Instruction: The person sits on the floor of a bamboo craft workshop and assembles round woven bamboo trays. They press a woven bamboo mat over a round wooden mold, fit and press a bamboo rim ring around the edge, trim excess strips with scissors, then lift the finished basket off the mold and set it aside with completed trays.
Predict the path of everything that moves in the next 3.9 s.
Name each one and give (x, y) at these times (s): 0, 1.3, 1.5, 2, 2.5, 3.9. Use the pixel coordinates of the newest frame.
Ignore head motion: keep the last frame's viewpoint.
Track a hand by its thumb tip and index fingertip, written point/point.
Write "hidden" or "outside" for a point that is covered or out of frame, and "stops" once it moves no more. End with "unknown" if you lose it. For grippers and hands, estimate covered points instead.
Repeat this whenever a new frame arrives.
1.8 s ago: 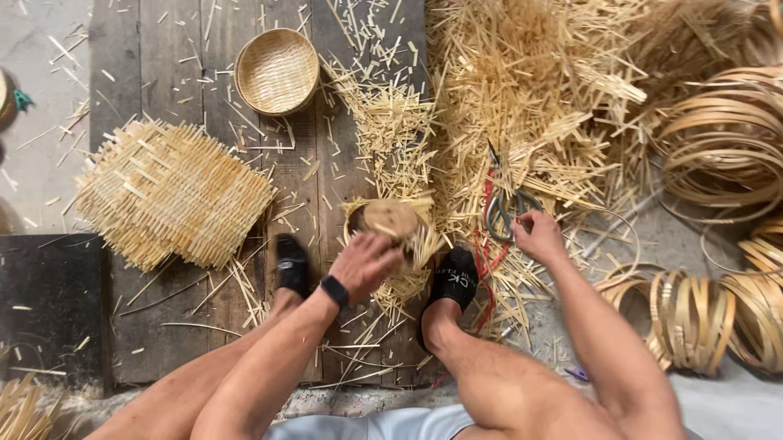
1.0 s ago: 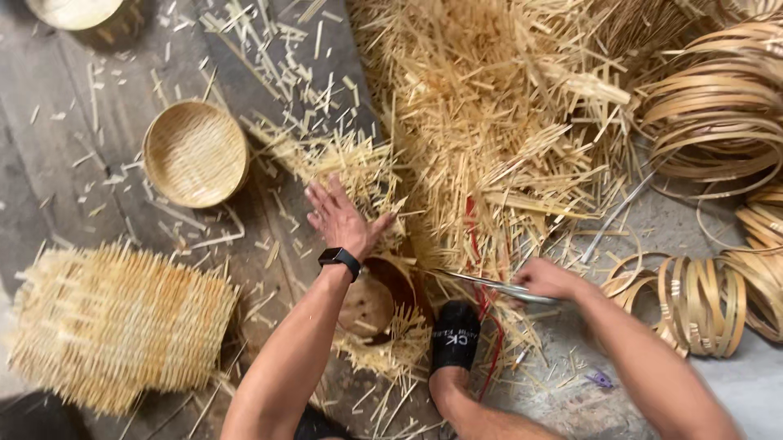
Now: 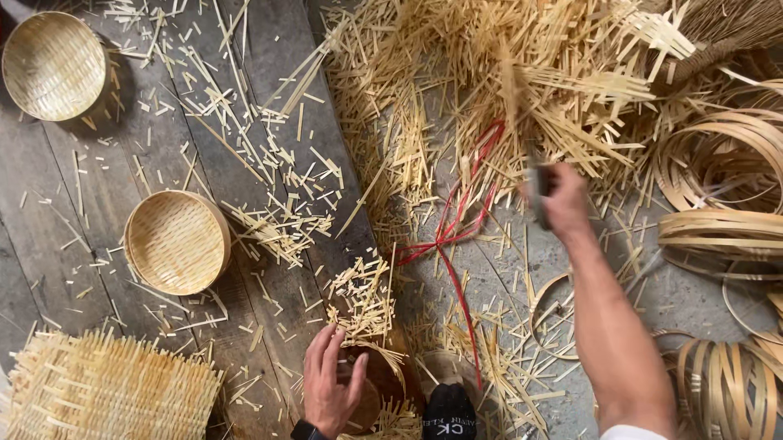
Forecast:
large metal scissors: (536, 183) (621, 270) (563, 376) (468, 373) (407, 377) (411, 322)
round dark wooden mold: (365, 385) (360, 387) (361, 385) (362, 358) (354, 373) (360, 369)
round woven bamboo tray: (367, 381) (361, 388) (361, 385) (363, 358) (355, 373) (360, 369)
heap of bamboo offcuts: (551, 73) (535, 159) stops
left hand: (364, 358)/(338, 328) (389, 406)/(361, 367) (389, 403)/(350, 366) (390, 376)/(361, 336) (374, 408)/(369, 365) (388, 398)/(387, 368)
right hand: (521, 186)/(537, 175) (585, 272)/(623, 289) (540, 372)/(553, 366) (462, 403)/(482, 374) (398, 401)/(425, 406) (444, 331)/(453, 320)

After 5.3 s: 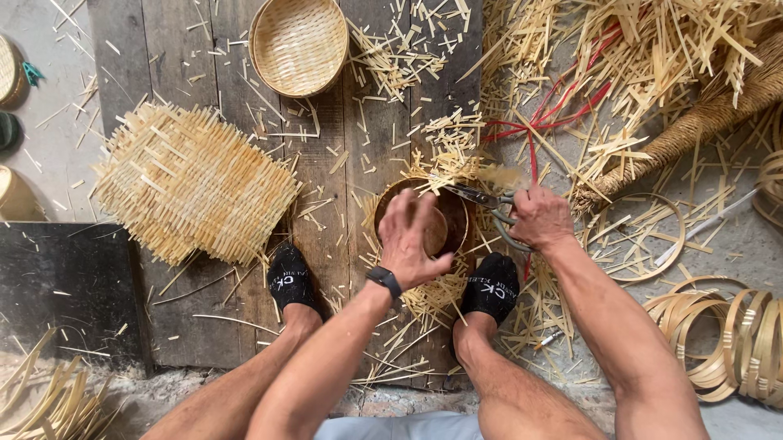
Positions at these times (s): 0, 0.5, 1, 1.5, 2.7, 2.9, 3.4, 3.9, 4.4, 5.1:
large metal scissors: (492, 203) (506, 209) (502, 214) (498, 212) (553, 183) stops
round dark wooden mold: (423, 220) (427, 224) (425, 224) (425, 224) (423, 235) (430, 241) (430, 236) (431, 228) (425, 217) (483, 236)
round woven bamboo tray: (423, 221) (427, 224) (425, 224) (425, 224) (423, 234) (430, 239) (430, 236) (432, 232) (424, 218) (398, 195)
left hand: (441, 263)/(431, 197) (435, 262)/(442, 202) (449, 248)/(423, 193) (439, 252)/(431, 193) (419, 190)/(411, 187) (440, 195)/(433, 190) (387, 205)/(382, 211) (387, 221)/(387, 220) (399, 239)/(403, 237) (341, 173)/(355, 202)
right hand: (520, 204)/(527, 205) (520, 213)/(534, 205) (509, 219)/(530, 206) (502, 221)/(525, 201) (491, 221)/(500, 209) (467, 230)/(470, 226) (474, 238)/(485, 236) (481, 233)/(479, 226) (461, 240)/(456, 242) (521, 243)/(503, 225)

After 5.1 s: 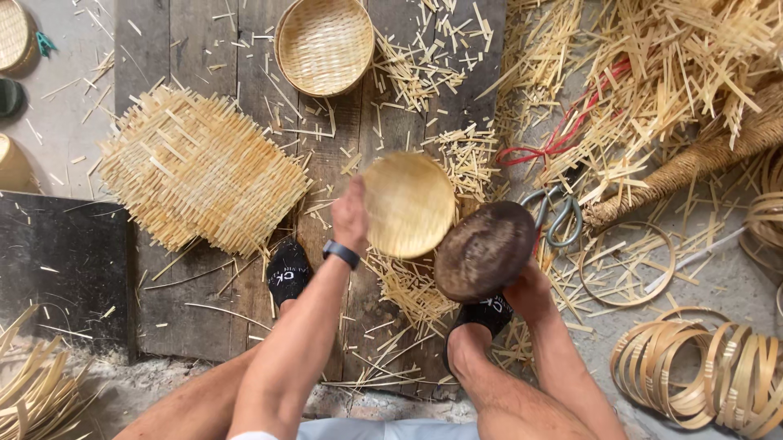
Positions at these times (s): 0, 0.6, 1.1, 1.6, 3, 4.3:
round dark wooden mold: (485, 252) (524, 288) (531, 269) (484, 271) hidden hidden
round woven bamboo tray: (405, 204) (322, 47) outside hidden hidden hidden
round woven bamboo tray: (324, 45) (324, 45) outside hidden hidden hidden
woven bamboo mat: (218, 177) (218, 177) (218, 177) (218, 177) (422, 227) (418, 227)
left hand: (352, 177)/(362, 207) (321, 94)/(319, 100) outside (453, 228)/(456, 235) (404, 282)/(423, 267) (416, 229)/(417, 213)
right hand: (521, 262)/(504, 242) (560, 298)/(541, 280) (557, 276)/(537, 262) (523, 278)/(503, 265) (466, 232)/(468, 224) (570, 276)/(575, 278)

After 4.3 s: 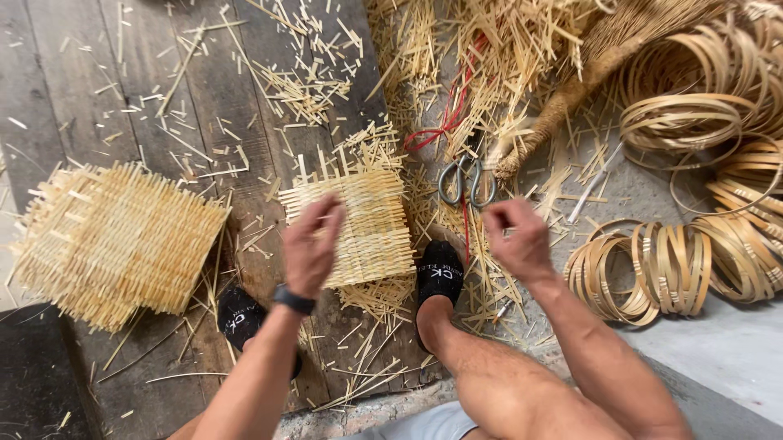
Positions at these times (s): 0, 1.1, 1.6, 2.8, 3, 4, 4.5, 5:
woven bamboo mat: (352, 226) (352, 226) (352, 226) (352, 226) (352, 226) (352, 226) (335, 205) (322, 191)
thin bamboo rim ring: hidden (438, 280) (349, 174) (363, 213) (354, 208) (365, 213) (374, 198) (369, 191)
left hand: (339, 215)/(336, 201) (301, 188)/(324, 243) (235, 197)/(257, 199) (269, 206)/(288, 216) (279, 209)/(280, 200) (304, 213)/(305, 205) (304, 207)/(300, 200) (325, 178)/(317, 164)
right hand: (486, 214)/(490, 215) (337, 240)/(319, 232) (389, 153)/(367, 175) (402, 165)/(394, 186) (389, 194)/(392, 186) (394, 198)/(399, 189) (392, 185)/(397, 178) (347, 231)/(339, 191)

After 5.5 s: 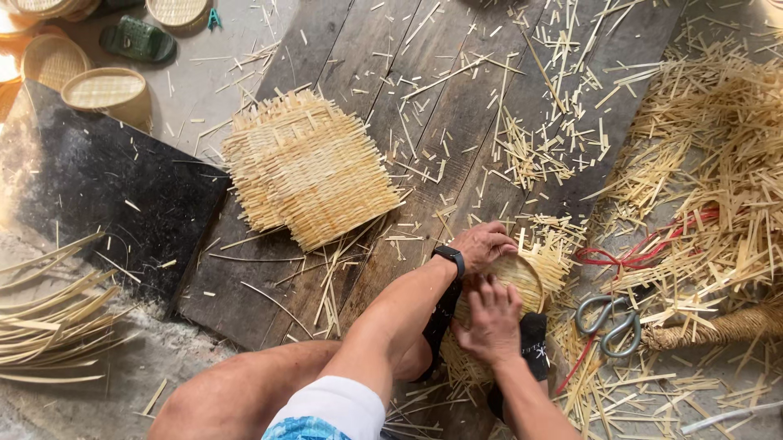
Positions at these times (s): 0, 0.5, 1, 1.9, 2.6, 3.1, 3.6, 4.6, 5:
large metal scissors: (612, 318) (612, 318) (612, 318) (627, 343) (558, 339) (557, 333) (573, 343) (550, 325) (548, 322)
round dark wooden mold: hidden hidden hidden (491, 295) (498, 305) (496, 310) stops
woven bamboo mat: (514, 279) (501, 292) (511, 317) (523, 300) (525, 315) (521, 319) stops
thin bamboo rim ring: (502, 287) (490, 299) (492, 300) (491, 295) (498, 305) (496, 310) stops
left hand: (517, 249)/(520, 247) (513, 246)/(510, 246) (515, 283)/(511, 263) (499, 321)/(507, 268) (507, 333)/(511, 284) (491, 342)/(518, 299) (510, 342)/(503, 282) (490, 343)/(521, 301) (492, 344)/(517, 298)
right hand: (461, 322)/(474, 286) (522, 257)/(520, 254) (679, 362)/(680, 356) (608, 355)/(600, 347) (564, 342)/(582, 352) (569, 340)/(584, 346) (563, 350)/(593, 350) (560, 333)/(575, 339) (554, 345)/(576, 333)

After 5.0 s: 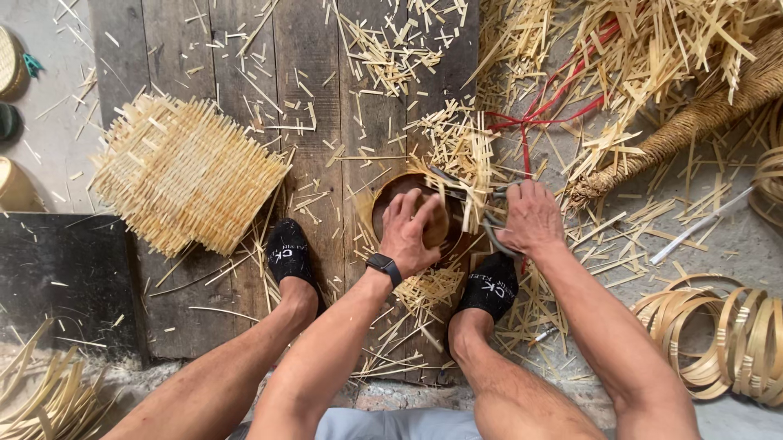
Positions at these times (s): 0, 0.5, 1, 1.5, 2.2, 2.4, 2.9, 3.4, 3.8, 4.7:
large metal scissors: (487, 203) (494, 218) (493, 204) (497, 208) (500, 213) (502, 213) (543, 179) (552, 183) stops
round dark wooden mold: (417, 218) (417, 217) (420, 216) (422, 218) (420, 219) (420, 218) (422, 220) (426, 230) (431, 229) (431, 220)
woven bamboo mat: (417, 218) (417, 215) (420, 215) (422, 218) (420, 219) (420, 218) (422, 220) (426, 228) (432, 227) (431, 219)
thin bamboo rim ring: (417, 218) (417, 216) (420, 215) (422, 218) (420, 219) (420, 218) (422, 220) (426, 228) (432, 227) (431, 219)
left hand: (432, 249)/(434, 194) (434, 249)/(437, 197) (439, 257)/(432, 190) (436, 251)/(444, 199) (419, 254)/(441, 203) (419, 254)/(443, 206) (434, 255)/(435, 199) (424, 180)/(418, 178) (427, 175)/(423, 174) (407, 243)/(410, 246)
right hand: (503, 222)/(518, 201) (492, 208)/(512, 208) (513, 218)/(526, 208) (509, 216)/(530, 201) (531, 214)/(530, 209) (520, 212)/(527, 212) (528, 187)/(544, 198) (467, 225)/(473, 218) (470, 226)/(479, 225) (457, 243)/(455, 246)

